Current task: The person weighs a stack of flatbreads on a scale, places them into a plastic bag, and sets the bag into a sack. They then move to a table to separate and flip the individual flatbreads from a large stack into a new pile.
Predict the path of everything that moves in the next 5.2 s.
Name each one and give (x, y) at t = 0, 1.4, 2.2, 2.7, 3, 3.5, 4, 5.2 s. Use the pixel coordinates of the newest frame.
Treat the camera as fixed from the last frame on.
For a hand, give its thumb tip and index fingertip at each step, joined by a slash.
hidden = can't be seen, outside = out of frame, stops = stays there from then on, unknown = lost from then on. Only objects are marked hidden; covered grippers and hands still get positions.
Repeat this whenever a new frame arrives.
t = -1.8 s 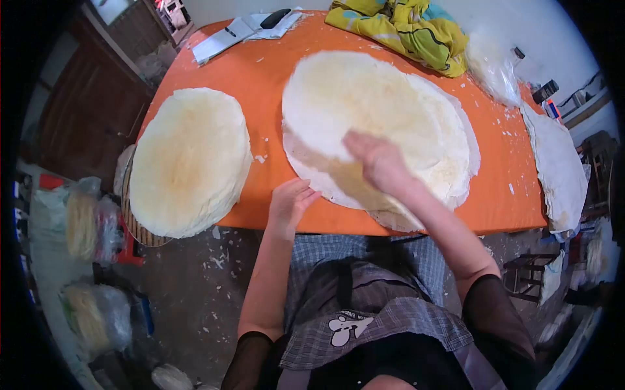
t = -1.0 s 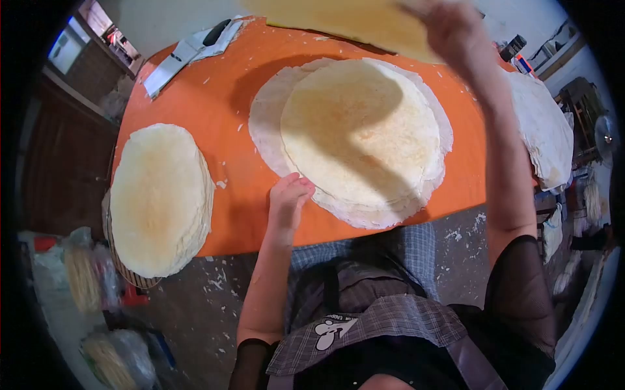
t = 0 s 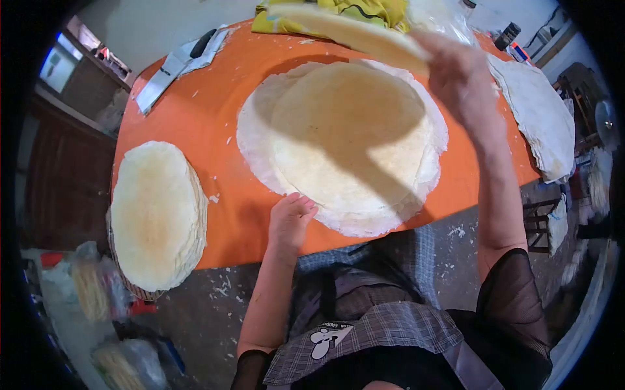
stack of round flatbreads: (352, 32) (349, 126) (370, 94) (375, 109) (375, 45) (307, 117) (349, 88) (353, 157)
left hand: (305, 207)/(300, 194) (314, 185)/(321, 150) (330, 196)/(327, 176) (352, 181)/(354, 160) (260, 180)/(259, 175) (262, 161)/(270, 158) (305, 209)/(306, 198) (281, 200)/(313, 182)
right hand: (428, 69)/(406, 46) (342, 192)/(349, 168) (404, 135)/(390, 123) (388, 174)/(386, 151) (412, 42)/(415, 39) (313, 174)/(308, 158) (382, 146)/(365, 131) (352, 237)/(349, 213)

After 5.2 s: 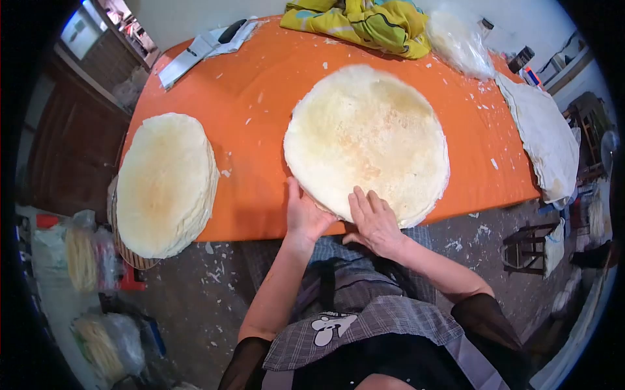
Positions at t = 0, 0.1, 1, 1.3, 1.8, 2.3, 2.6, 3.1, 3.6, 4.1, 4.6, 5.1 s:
stack of round flatbreads: (366, 144) (367, 144) (356, 164) (348, 169) (343, 165) (337, 164) (330, 155) (144, 179) (156, 191) (152, 190) (152, 186) (144, 188)
left hand: (294, 176)/(326, 165) (291, 173)/(327, 163) (290, 164)/(283, 167) (286, 199)/(274, 179) (272, 181)/(268, 160) (274, 170)/(271, 155) (269, 155)/(267, 142) (109, 212)/(106, 205) (133, 232)/(133, 229) (129, 231)/(132, 232) (125, 229)/(130, 228) (117, 229)/(126, 230)
right hand: (357, 221)/(357, 196) (362, 215)/(363, 196) (424, 161)/(421, 155) (421, 177)/(417, 170) (419, 151)/(416, 156) (417, 149)/(410, 151) (407, 147)/(406, 141) (185, 119)/(187, 112) (191, 135)/(195, 128) (182, 138)/(197, 135) (191, 133)/(203, 133) (174, 134)/(192, 135)

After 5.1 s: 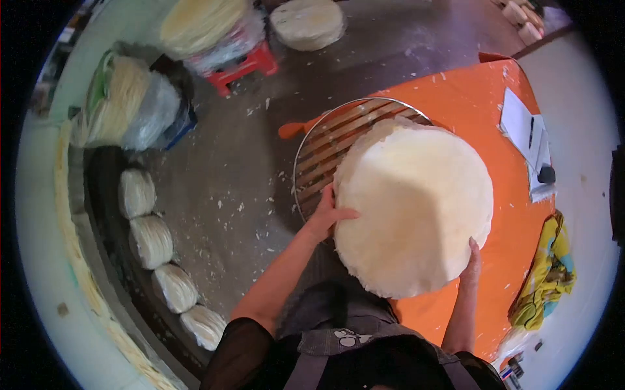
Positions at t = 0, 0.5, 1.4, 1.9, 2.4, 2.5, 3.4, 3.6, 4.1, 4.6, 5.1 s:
stack of round flatbreads: (414, 209) (419, 209) (420, 212) (423, 211) (431, 198) (437, 205) (428, 213) (426, 209) (379, 163) outside (193, 3)
left hand: (358, 214)/(345, 184) (374, 178)/(362, 145) (376, 178)/(376, 138) (385, 181)/(389, 136) (396, 183)/(388, 164) (404, 188)/(397, 171) (391, 131)/(385, 133) (405, 162)/(406, 132) (320, 121)/(334, 86) (138, 22)/(135, 19) (167, 36)/(168, 39)
right hand: (472, 241)/(467, 232) (470, 270)/(464, 258) (462, 263)/(456, 256) (460, 262)/(457, 257) (458, 292)/(442, 286) (429, 309)/(399, 305) (439, 290)/(433, 275) (435, 280)/(429, 269) (448, 237)/(438, 226) outside outside

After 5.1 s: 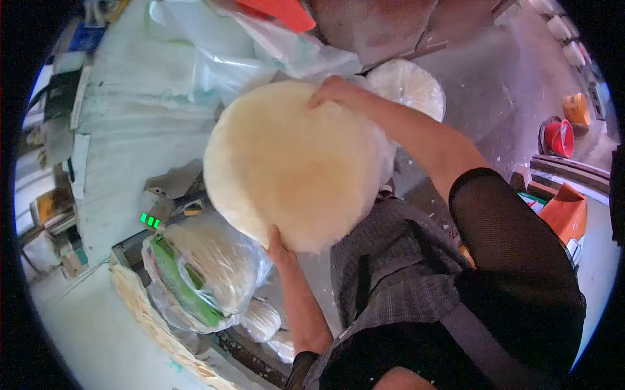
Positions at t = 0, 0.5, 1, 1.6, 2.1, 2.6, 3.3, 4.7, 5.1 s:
stack of round flatbreads: (291, 166) (291, 159) (324, 165) stops
stack of round flatbreads: (504, 326) (504, 326) (504, 326) (505, 341) (501, 336) (505, 341) (497, 335) (498, 330) (500, 330)
left hand: (273, 229)/(268, 222) (243, 201)/(246, 199) (223, 233)/(228, 226) (492, 320)/(493, 315) (488, 315)/(497, 305) (502, 323)/(501, 320) (498, 310)/(504, 299) (504, 298)/(503, 295) (506, 299)/(504, 296)
right hand: (309, 107)/(316, 99) (337, 124)/(353, 105) (416, 229)/(421, 219) (481, 331)/(493, 331) (485, 332)/(493, 329) (487, 330)/(494, 329) (477, 354)/(473, 355) (481, 350)/(483, 347) (477, 348)/(478, 344)

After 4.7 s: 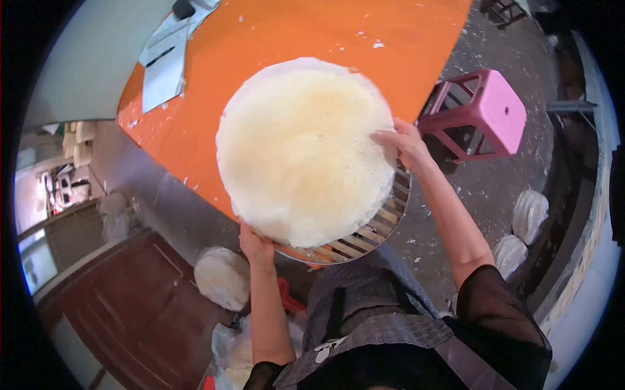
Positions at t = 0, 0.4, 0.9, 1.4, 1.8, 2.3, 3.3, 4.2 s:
stack of round flatbreads: (306, 152) (269, 173) (252, 190) (265, 187) (221, 234) outside outside outside
left hand: (245, 217)/(251, 205) (243, 216)/(249, 205) (239, 215)/(242, 201) (261, 228)/(255, 205) (252, 209)/(247, 197) (231, 384)/(225, 385) (298, 389)/(307, 387) outside
right hand: (379, 133)/(376, 123) (373, 161)/(373, 146) (364, 204)/(364, 193) (372, 207)/(365, 204) (384, 188)/(383, 174) (206, 320)/(195, 313) (232, 373)/(229, 365) (234, 374)/(233, 366)

